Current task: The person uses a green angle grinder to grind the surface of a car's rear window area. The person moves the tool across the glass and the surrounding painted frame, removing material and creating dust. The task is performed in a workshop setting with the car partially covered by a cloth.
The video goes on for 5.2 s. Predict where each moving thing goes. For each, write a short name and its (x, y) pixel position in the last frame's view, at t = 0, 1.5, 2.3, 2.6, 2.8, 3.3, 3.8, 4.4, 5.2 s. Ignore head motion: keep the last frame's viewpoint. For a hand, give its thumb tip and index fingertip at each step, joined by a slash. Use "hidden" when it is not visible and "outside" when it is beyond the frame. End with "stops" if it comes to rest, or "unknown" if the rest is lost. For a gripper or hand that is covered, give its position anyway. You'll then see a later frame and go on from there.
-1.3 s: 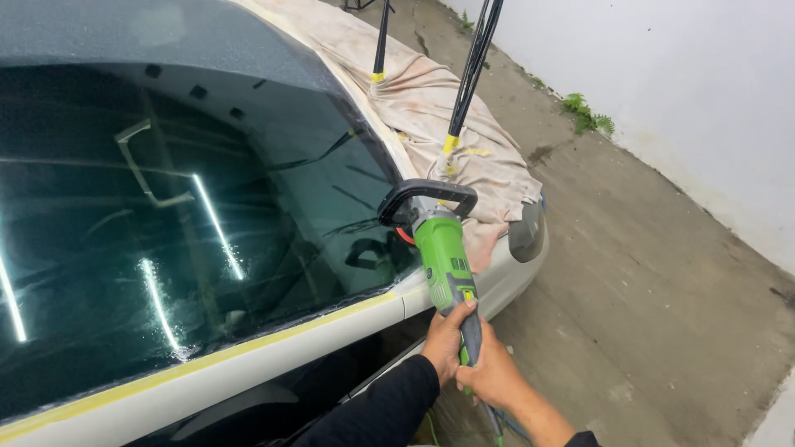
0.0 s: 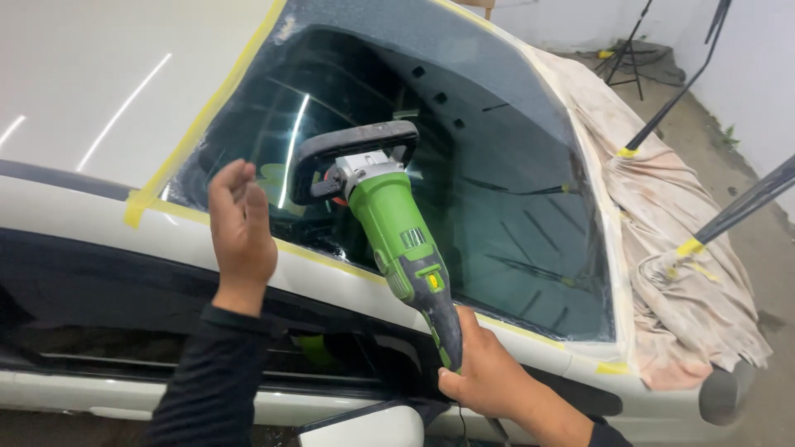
green angle grinder: (391, 221) (611, 331) (558, 352) (497, 323) (449, 290) (315, 224) (355, 232) (582, 343) (531, 338)
left hand: (255, 191)/(249, 165) (607, 262)/(581, 271) (529, 306)/(511, 312) (445, 287)/(434, 296) (374, 260)/(372, 274) (176, 194)/(209, 202) (233, 201)/(252, 212) (566, 280)/(542, 290) (492, 290)/(476, 297)
right hand: (450, 373)/(442, 313) outside/(617, 434) outside outside/(554, 425) (522, 422)/(513, 387) (413, 341)/(399, 304) (448, 362)/(437, 329) outside outside/(573, 440)

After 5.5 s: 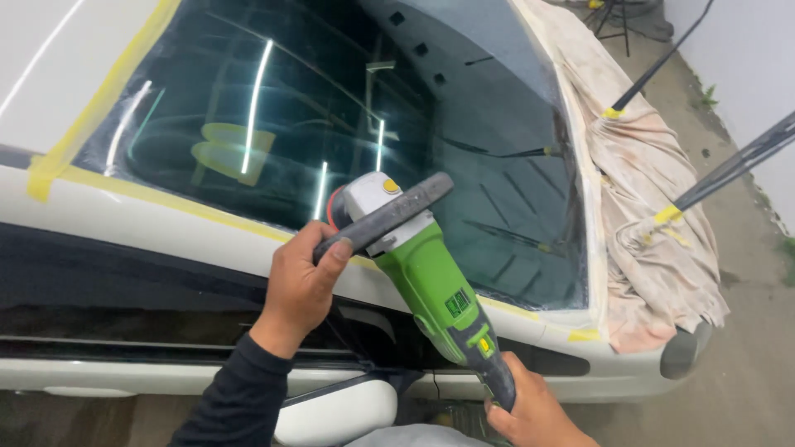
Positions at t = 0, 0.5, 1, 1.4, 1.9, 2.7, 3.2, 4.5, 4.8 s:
green angle grinder: (431, 279) (252, 197) (352, 218) (531, 292) (586, 328) (363, 212) (262, 162) (592, 327) (583, 279)
left hand: (345, 247)/(339, 259) (48, 164)/(116, 181) (227, 172)/(241, 198) (500, 222)/(485, 230) (588, 261)/(555, 264) (252, 156)/(267, 188) (76, 86)/(124, 110) (588, 265)/(567, 249) (528, 245)/(520, 230)
right hand: (494, 408)/(488, 373) (375, 339)/(361, 295) (438, 364)/(424, 324) (544, 428)/(541, 387) outside/(584, 431) (436, 350)/(427, 311) (357, 311)/(359, 277) outside/(576, 429) (571, 386)/(576, 359)

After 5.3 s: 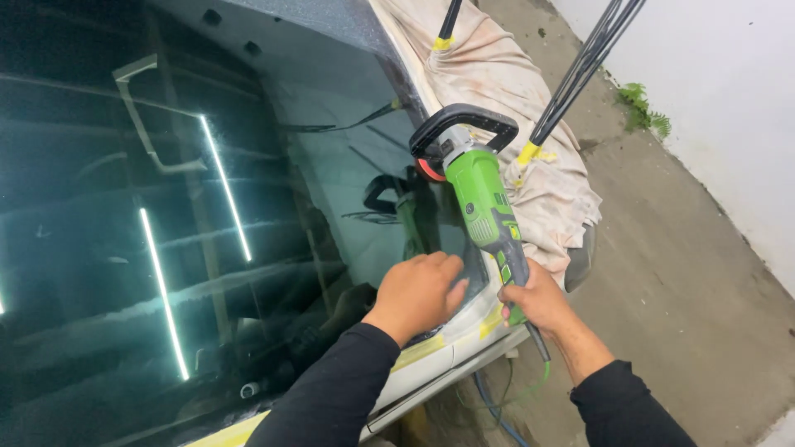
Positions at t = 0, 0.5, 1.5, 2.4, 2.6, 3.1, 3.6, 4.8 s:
green angle grinder: (481, 195) (463, 147) (416, 62) (458, 132) (463, 151) (420, 82) (242, 19) (213, 14)
left hand: (463, 282)/(451, 274) (473, 288)/(464, 278) (485, 297)/(477, 293) (482, 301)/(476, 297) (483, 305)/(476, 301) (486, 321)/(477, 314) (304, 260)/(288, 261) (328, 250)/(319, 230)
right hand: (499, 292)/(500, 273) (490, 238)/(485, 219) (446, 131)/(447, 119) (491, 224)/(489, 206) (500, 246)/(493, 224) (450, 169)/(447, 152) (318, 139)/(311, 113) (287, 138)/(285, 116)

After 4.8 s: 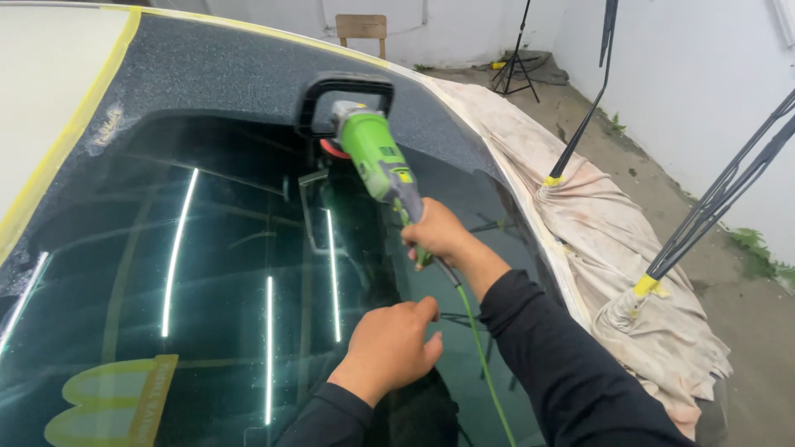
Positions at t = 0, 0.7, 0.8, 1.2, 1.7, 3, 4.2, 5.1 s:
green angle grinder: (374, 153) (531, 219) (519, 211) (403, 176) (206, 185) (549, 251) (214, 214) (474, 222)
left hand: (433, 336)/(427, 317) (456, 341)/(447, 326) (455, 338)/(448, 322) (433, 289)/(425, 289) (342, 273)/(341, 266) (451, 312)/(431, 306) (304, 300)/(307, 287) (449, 324)/(427, 316)
right hand: (407, 238)/(407, 222) (540, 281)/(542, 272) (531, 279)/(532, 272) (430, 272)/(433, 255) (296, 281)/(308, 283) (555, 322)/(557, 314) (344, 324)/(353, 304) (494, 317)/(497, 298)

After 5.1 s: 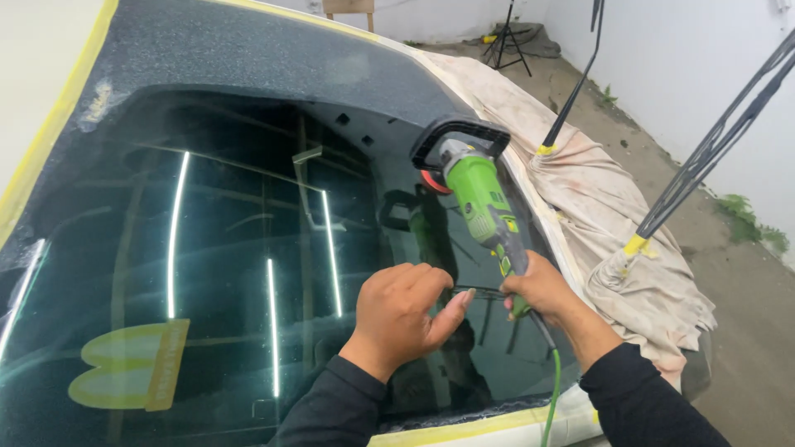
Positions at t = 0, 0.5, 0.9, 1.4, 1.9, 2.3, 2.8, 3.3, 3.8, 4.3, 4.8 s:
green angle grinder: (481, 195) (573, 246) (523, 236) (321, 224) (159, 269) (268, 219) (442, 217) (544, 271) (511, 267) (263, 255) (166, 295)
left hand: (469, 293)/(445, 287) (480, 311)/(458, 301) (488, 316)/(464, 313) (344, 276)/(366, 284) (205, 304)/(232, 310) (327, 258)/(311, 269) (480, 257)/(452, 261) (580, 317)/(546, 315) (558, 310)/(522, 308) (337, 300)/(323, 303) (268, 326)/(267, 333)
right hand: (503, 288)/(505, 270) (577, 324)/(579, 315) (539, 334)/(538, 318) (378, 346)/(381, 315) (297, 398)/(298, 322) (350, 355)/(357, 295) (465, 338)/(468, 314) (546, 378)/(546, 367) (527, 381)/(524, 366) (352, 392)/(351, 350) (304, 427)/(305, 353)

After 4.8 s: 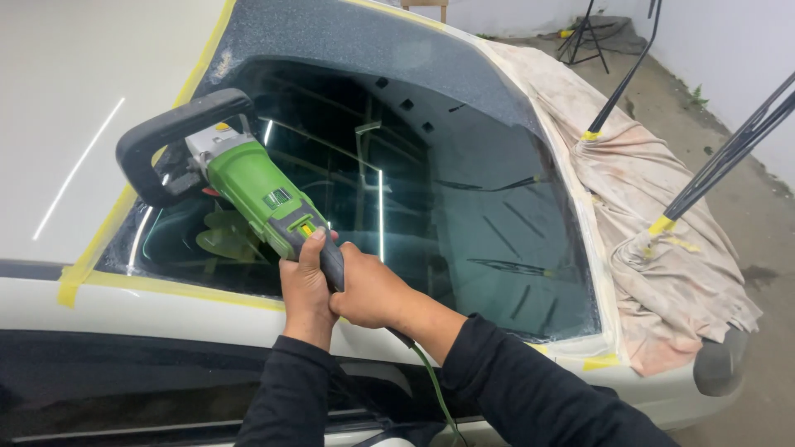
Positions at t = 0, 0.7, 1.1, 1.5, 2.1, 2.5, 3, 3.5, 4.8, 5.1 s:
green angle grinder: (257, 190) (474, 200) (576, 252) (570, 263) (389, 217) (217, 237) (340, 207) (540, 252) (422, 257) (317, 255)
left hand: (320, 225)/(319, 236) (514, 242)/(485, 245) (614, 300)/(580, 298) (617, 316)/(579, 311) (441, 267)/(415, 267) (293, 269)/(291, 272) (393, 254)/(380, 256) (585, 305)/(551, 300) (473, 320)/(453, 307) (387, 313)/(377, 302)
right hand: (337, 301)/(344, 259) (496, 305)/(493, 289) (572, 352)/(570, 341) (572, 367)/(572, 351) (440, 335)/(439, 306) (318, 349)/(324, 306) (396, 327)/(398, 298) (551, 362)/(549, 343) (479, 390)/(471, 355) (406, 385)/(397, 340)

